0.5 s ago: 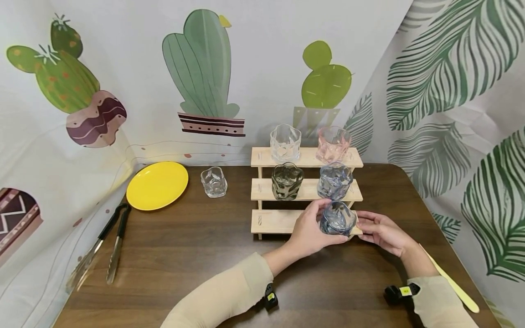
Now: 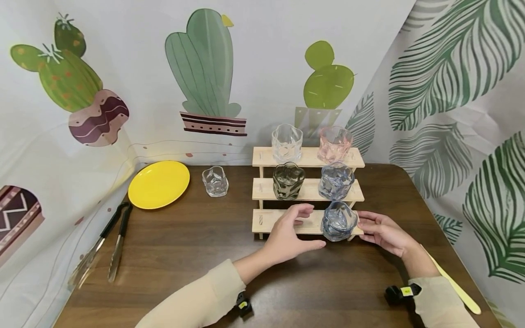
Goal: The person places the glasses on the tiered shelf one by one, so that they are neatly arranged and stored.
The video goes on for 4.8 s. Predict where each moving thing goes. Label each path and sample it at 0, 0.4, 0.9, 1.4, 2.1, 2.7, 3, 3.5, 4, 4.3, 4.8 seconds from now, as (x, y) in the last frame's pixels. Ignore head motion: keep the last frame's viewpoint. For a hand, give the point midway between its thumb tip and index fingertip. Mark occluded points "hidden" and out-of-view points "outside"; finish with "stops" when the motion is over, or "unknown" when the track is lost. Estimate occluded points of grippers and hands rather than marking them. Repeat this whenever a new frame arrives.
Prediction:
clear faceted glass: (215, 181) (215, 181) (215, 181) (214, 180) (214, 180) (215, 181) (215, 182) (220, 191) (241, 209) (261, 216) (283, 217)
left hand: (321, 226) (280, 226) (232, 187) (217, 175) (216, 178) (215, 179) (216, 179) (222, 189) (244, 209) (263, 216) (286, 216)

